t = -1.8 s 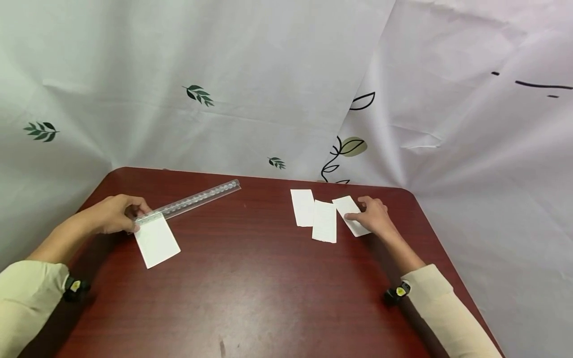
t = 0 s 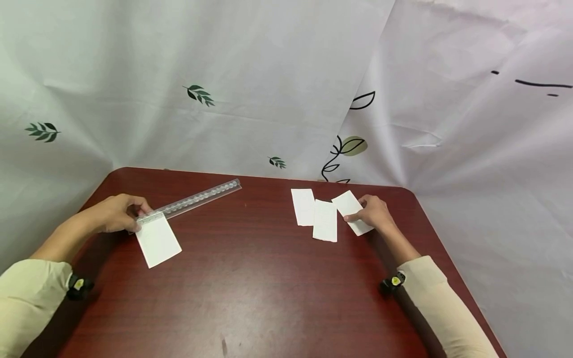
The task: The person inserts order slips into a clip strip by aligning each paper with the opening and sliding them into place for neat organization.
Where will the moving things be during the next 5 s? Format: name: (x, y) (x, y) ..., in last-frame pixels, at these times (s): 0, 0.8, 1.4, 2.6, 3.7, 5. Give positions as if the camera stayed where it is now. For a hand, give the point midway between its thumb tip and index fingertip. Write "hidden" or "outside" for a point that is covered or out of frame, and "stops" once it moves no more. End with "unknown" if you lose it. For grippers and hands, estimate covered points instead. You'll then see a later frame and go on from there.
white paper order slip: (353, 213) (354, 212) (358, 206) (344, 201) (323, 196) (303, 196)
right hand: (350, 212) (357, 205) (362, 200) (346, 191) (326, 186) (304, 185)

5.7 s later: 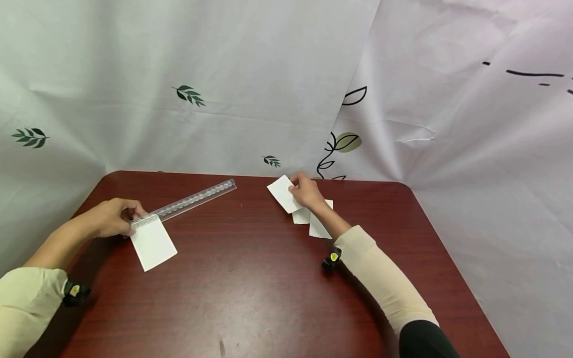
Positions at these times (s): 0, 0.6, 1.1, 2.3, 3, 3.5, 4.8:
white paper order slip: (286, 194) (277, 193) (268, 194) (251, 192) (244, 193) (240, 194) (236, 199)
right hand: (286, 184) (276, 182) (268, 183) (250, 183) (242, 184) (239, 185) (232, 189)

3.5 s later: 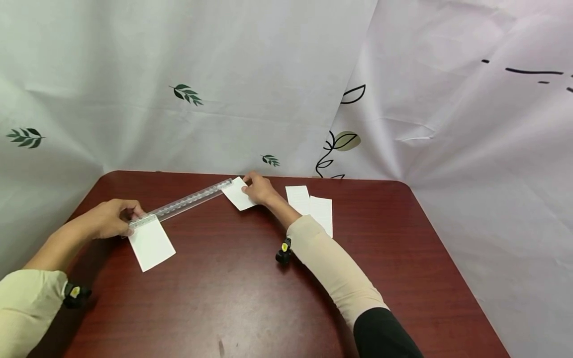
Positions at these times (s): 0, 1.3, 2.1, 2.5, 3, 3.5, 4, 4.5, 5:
white paper order slip: (239, 194) (234, 199) (229, 201) (225, 204) (222, 206) (215, 210) (208, 212) (198, 217) (189, 222)
right hand: (237, 184) (230, 188) (226, 190) (222, 192) (218, 193) (211, 197) (203, 200) (194, 204) (184, 209)

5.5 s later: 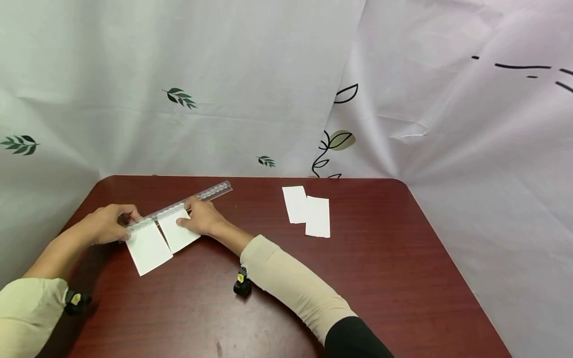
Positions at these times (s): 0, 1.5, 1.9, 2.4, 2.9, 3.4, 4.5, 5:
right hand: (173, 215) (169, 218) (169, 218) (172, 217) (189, 215) (213, 212) (287, 211) (304, 214)

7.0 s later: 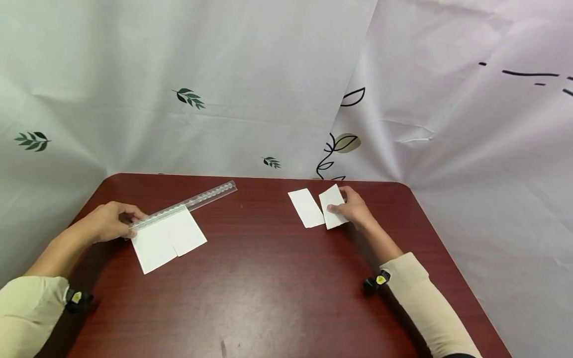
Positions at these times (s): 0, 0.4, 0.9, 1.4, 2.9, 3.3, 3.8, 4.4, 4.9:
white paper order slip: (334, 207) (334, 202) (326, 197) (311, 195) (270, 197) (262, 197) (253, 195) (248, 195) (245, 195)
right hand: (330, 199) (333, 193) (323, 189) (308, 191) (270, 190) (262, 189) (254, 189) (249, 188) (245, 188)

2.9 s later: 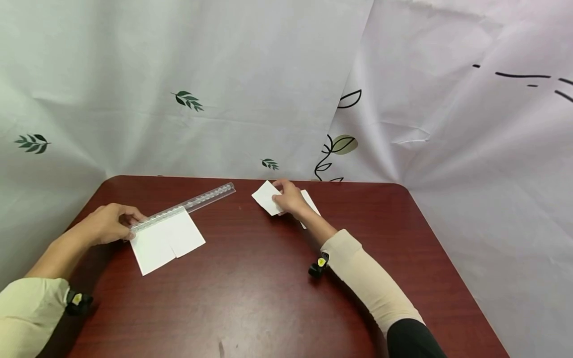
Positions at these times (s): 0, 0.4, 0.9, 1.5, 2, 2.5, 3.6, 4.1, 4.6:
white paper order slip: (269, 198) (260, 198) (251, 197) (247, 196) (243, 197) (236, 199) (231, 204) (226, 206) (220, 209)
right hand: (268, 191) (261, 190) (252, 190) (247, 190) (243, 189) (234, 193) (227, 195) (222, 197) (217, 199)

